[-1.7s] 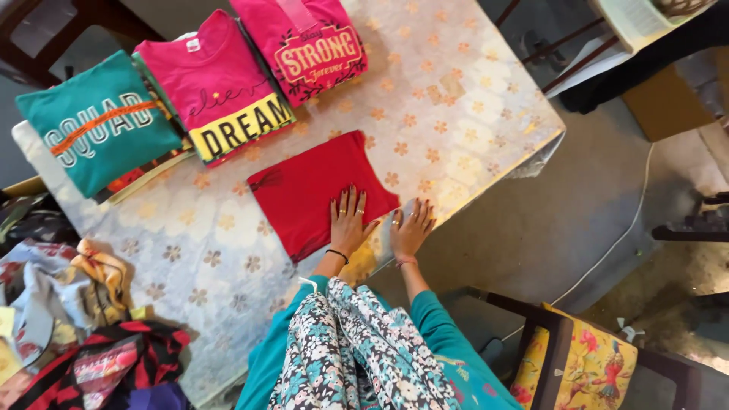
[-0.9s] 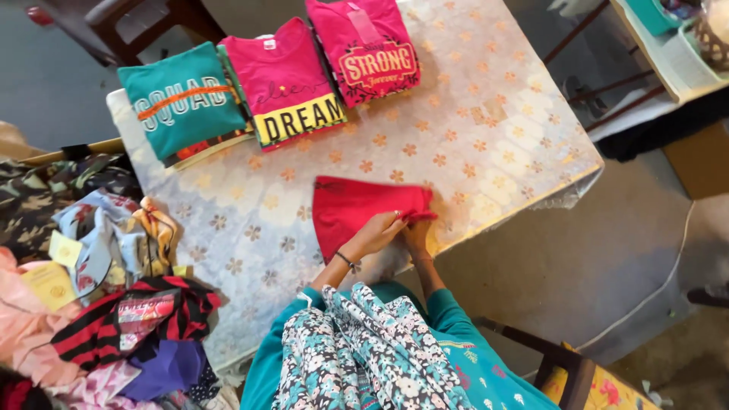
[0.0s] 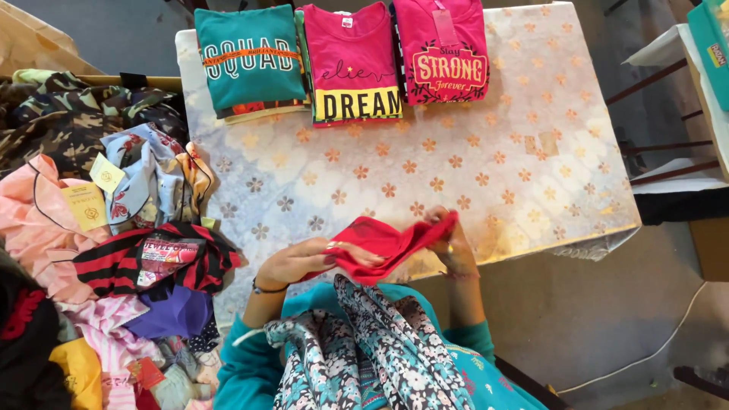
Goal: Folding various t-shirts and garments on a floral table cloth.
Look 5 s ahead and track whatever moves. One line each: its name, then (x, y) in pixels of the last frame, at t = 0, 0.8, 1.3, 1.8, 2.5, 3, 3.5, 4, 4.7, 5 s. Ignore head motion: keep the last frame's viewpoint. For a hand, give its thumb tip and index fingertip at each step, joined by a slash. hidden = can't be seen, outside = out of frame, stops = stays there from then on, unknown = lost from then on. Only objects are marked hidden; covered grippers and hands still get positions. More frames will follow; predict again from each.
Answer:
red t-shirt with "Beautiful" print: (385, 245) (342, 175) (345, 195) (354, 198) (352, 191) (351, 174) (363, 166) (375, 35) (357, 20) (359, 33)
left hand: (331, 263)/(348, 260) (320, 218)/(304, 212) (313, 244)/(305, 249) (316, 171)/(312, 175) (310, 164)/(309, 164) (329, 200)/(313, 171) (342, 188)/(327, 151) (346, 91)/(334, 39) (323, 91)/(306, 79) (323, 105)/(311, 99)
right hand: (428, 249)/(432, 218) (396, 200)/(396, 202) (389, 233)/(399, 234) (385, 172)/(384, 170) (388, 155)/(389, 160) (383, 179)/(396, 160) (388, 184)/(389, 152) (411, 83)/(417, 36) (397, 84)/(406, 65) (401, 97)/(411, 86)

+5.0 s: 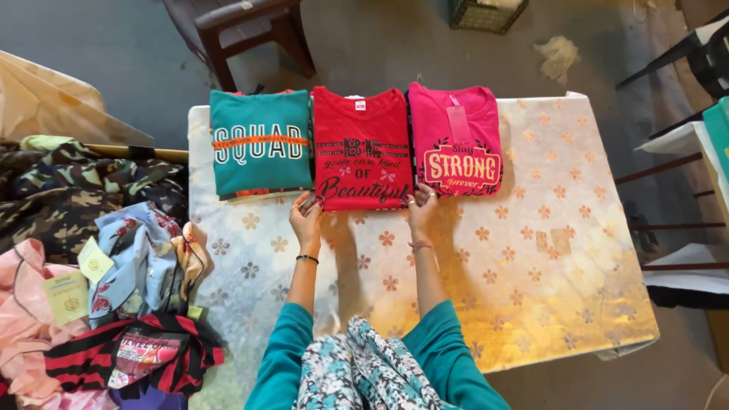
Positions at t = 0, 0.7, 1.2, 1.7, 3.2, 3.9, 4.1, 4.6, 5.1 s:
red t-shirt with "Beautiful" print: (361, 149) (363, 227) stops
red and black striped t-shirt: (137, 356) (137, 356) (152, 337) (289, 293) (382, 363) (351, 270) (350, 265) (351, 286) (345, 283)
left hand: (320, 202)/(307, 192) (324, 310)/(319, 294) (247, 331)/(235, 333) (351, 358)/(346, 329) (268, 408)/(275, 397) (295, 336)/(264, 331) (307, 337)/(288, 333) (273, 365)/(262, 360) (271, 356)/(252, 344)
right hand: (407, 193)/(418, 182) (399, 304)/(405, 283) (395, 316)/(402, 296) (383, 328)/(397, 310) (491, 378)/(487, 368) (431, 305)/(445, 300) (419, 316)/(434, 311) (446, 335)/(443, 337) (437, 326)/(440, 317)

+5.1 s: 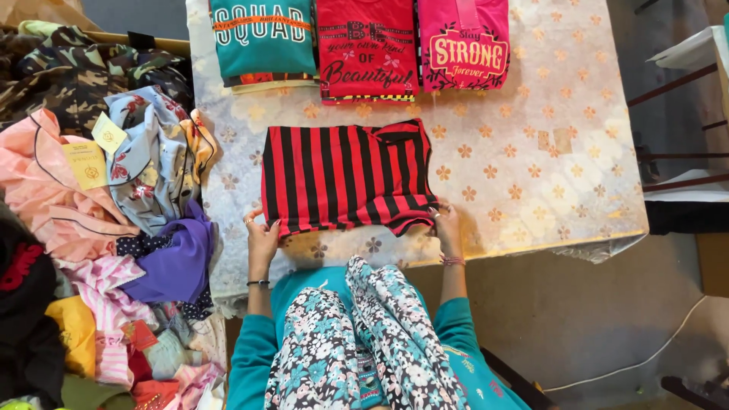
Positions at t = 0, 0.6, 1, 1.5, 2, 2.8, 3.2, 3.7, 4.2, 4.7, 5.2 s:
left hand: (278, 222)/(261, 212) (284, 257)/(266, 245) (271, 225)/(261, 220) (290, 219)/(271, 198) (271, 221)/(258, 215) (309, 235)/(305, 213) (290, 191)/(278, 170) (273, 146)/(270, 141) (271, 180)/(273, 174) (323, 168)/(299, 145) (280, 175)/(257, 163)
right hand: (431, 208)/(434, 203) (423, 247)/(437, 241) (436, 201)/(436, 199) (420, 205)/(424, 199) (419, 206)/(421, 199) (385, 212)/(391, 190) (394, 180)/(397, 169) (405, 136)/(402, 133) (411, 172)/(406, 166) (375, 158)/(390, 132) (418, 166)/(435, 150)

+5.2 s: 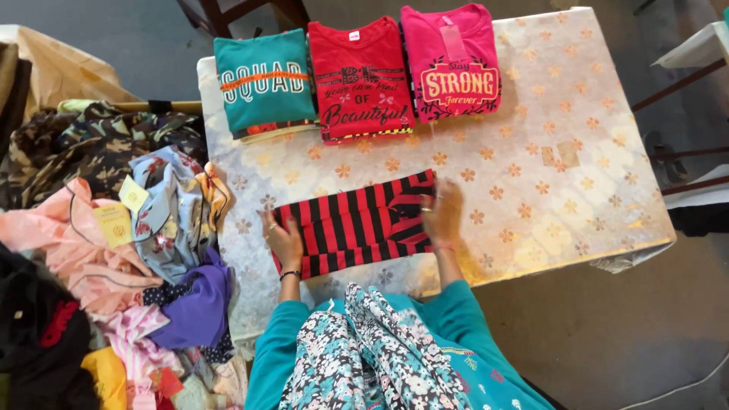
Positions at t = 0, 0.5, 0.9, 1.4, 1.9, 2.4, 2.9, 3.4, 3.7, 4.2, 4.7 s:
red and black striped t-shirt: (355, 225) (352, 218) (353, 218) (349, 226) (345, 227) (340, 229) (346, 228) stops
left hand: (290, 216)/(267, 208) (280, 213)/(258, 221) (277, 215)/(272, 219) (266, 216)/(258, 222) (272, 219)/(242, 232) (259, 230)/(248, 234) (295, 235)/(284, 222) (274, 232)/(276, 229) (271, 234)/(273, 228) (297, 221)/(276, 204) (274, 211)/(270, 210)
right hand: (423, 195)/(439, 178) (461, 237)/(474, 224) (462, 239)/(474, 226) (462, 240)/(475, 227) (462, 241)/(473, 232) (460, 240)/(470, 233) (454, 234)/(464, 227) (409, 210)/(408, 205) (406, 216)/(407, 211) (419, 200)/(434, 180) (421, 179)/(425, 177)

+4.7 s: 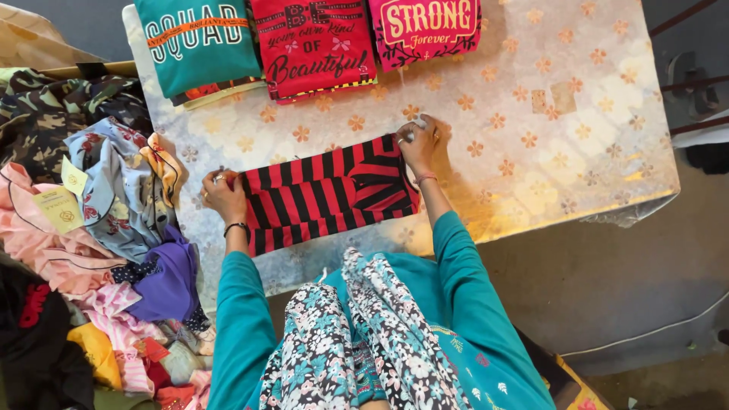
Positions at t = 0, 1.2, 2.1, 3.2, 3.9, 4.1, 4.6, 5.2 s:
left hand: (240, 176)/(235, 175) (279, 188)/(252, 168) (303, 217)/(295, 206) (290, 224)/(284, 221) (257, 227)/(257, 222) (255, 225)/(254, 222) (312, 207)/(293, 187) (306, 201)/(280, 181)
right hand: (397, 134)/(401, 132) (391, 146)/(407, 118) (387, 184)/(393, 176) (378, 160)/(377, 153) (407, 195)/(413, 194) (408, 196)/(415, 197) (377, 192)/(377, 173) (374, 200)/(386, 162)

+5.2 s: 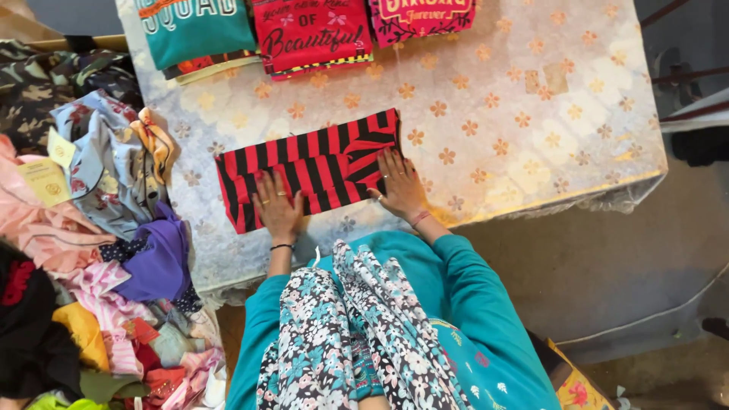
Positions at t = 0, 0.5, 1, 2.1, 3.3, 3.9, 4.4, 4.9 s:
red and black striped t-shirt: (311, 170) (313, 172) (315, 172) (344, 174) (347, 173) (348, 164) stops
left hand: (300, 191)/(274, 171) (225, 188)/(208, 200) (235, 176)/(221, 187) (362, 151)/(352, 151) (343, 214)/(323, 186) (343, 219)/(324, 189) (339, 214)/(325, 193) (330, 210)/(325, 205)
right hand: (368, 191)/(382, 152) (406, 167)/(417, 149) (425, 166)/(435, 155) (423, 174)/(435, 162) (368, 167)/(382, 158) (380, 151)/(393, 159) (394, 178)/(402, 180) (382, 196)/(378, 190)

